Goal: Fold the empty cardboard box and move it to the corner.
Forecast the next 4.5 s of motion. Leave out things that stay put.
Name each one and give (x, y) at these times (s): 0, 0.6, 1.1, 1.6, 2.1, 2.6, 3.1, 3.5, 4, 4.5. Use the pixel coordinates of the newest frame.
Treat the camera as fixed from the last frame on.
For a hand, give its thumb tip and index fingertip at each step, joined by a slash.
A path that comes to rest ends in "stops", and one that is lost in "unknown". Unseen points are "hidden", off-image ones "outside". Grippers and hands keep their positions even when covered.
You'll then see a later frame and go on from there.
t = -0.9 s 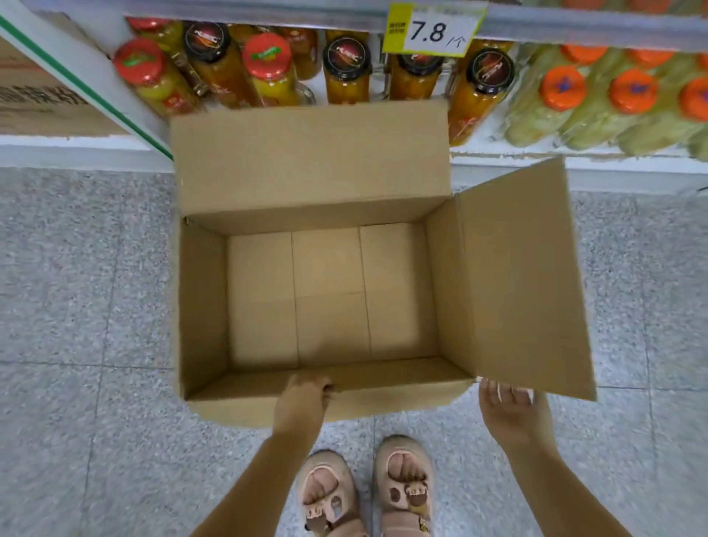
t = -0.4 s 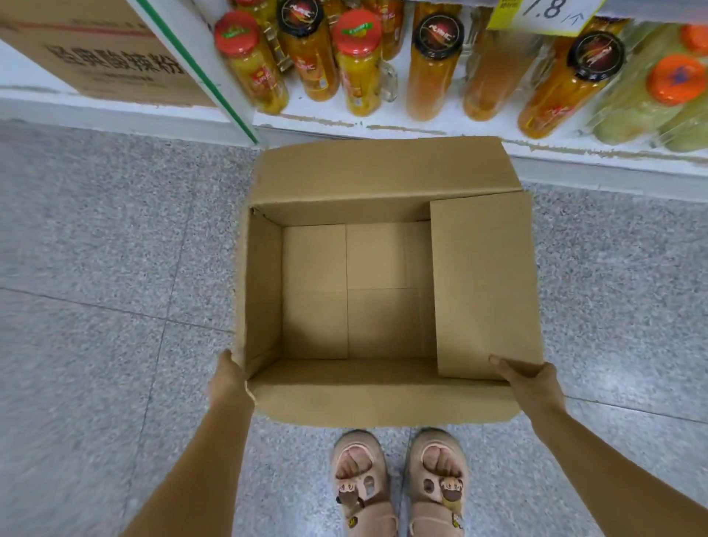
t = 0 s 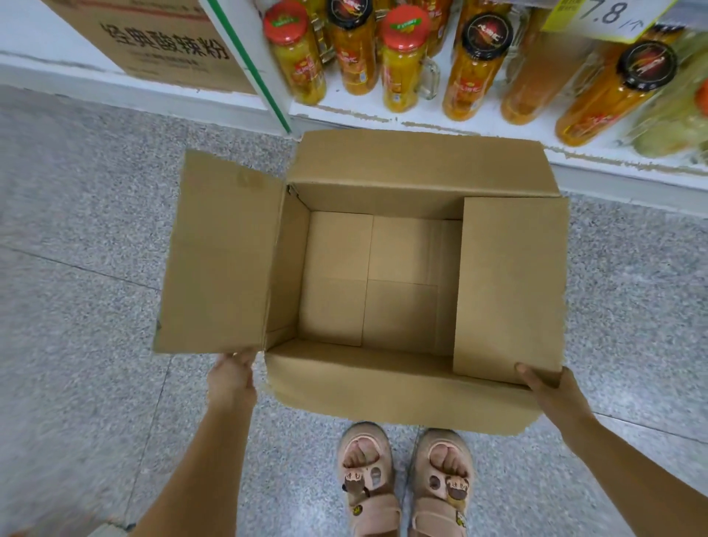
brown cardboard box with blue labels: (407, 282) (411, 292) (411, 269) (410, 264) (386, 278) (377, 294) (391, 295) (381, 252) outside outside
left hand: (246, 362)/(255, 350) (257, 365)/(230, 356) (201, 318)/(208, 323) (353, 345)/(326, 313) (338, 376)/(303, 347) (239, 336)/(238, 350) (263, 293)/(256, 314) (186, 253)/(177, 297) outside outside
right hand: (519, 366)/(542, 367) (534, 385)/(551, 387) (594, 367)/(591, 372) (539, 193)/(573, 198) (525, 221)/(511, 188) (493, 260)/(509, 256) (518, 266)/(524, 295) (531, 210)/(533, 248) outside outside

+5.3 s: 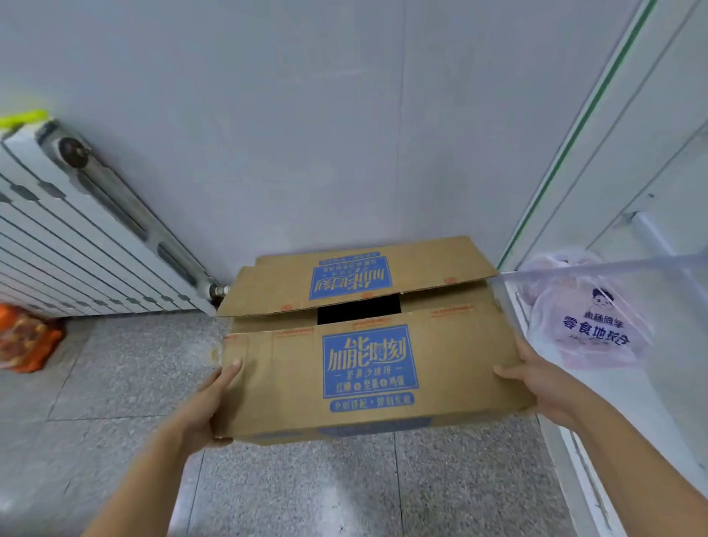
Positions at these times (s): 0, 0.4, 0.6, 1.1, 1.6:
brown cardboard box with blue labels: (365, 338) (320, 263) stops
left hand: (243, 363)/(240, 372) (222, 269)/(233, 297) (227, 263)/(230, 285) (235, 272)/(232, 274) (244, 280)/(230, 282)
right hand: (492, 364)/(497, 323) (406, 264)/(413, 250) (393, 264)/(402, 253) (395, 280)/(405, 262) (393, 294)/(407, 274)

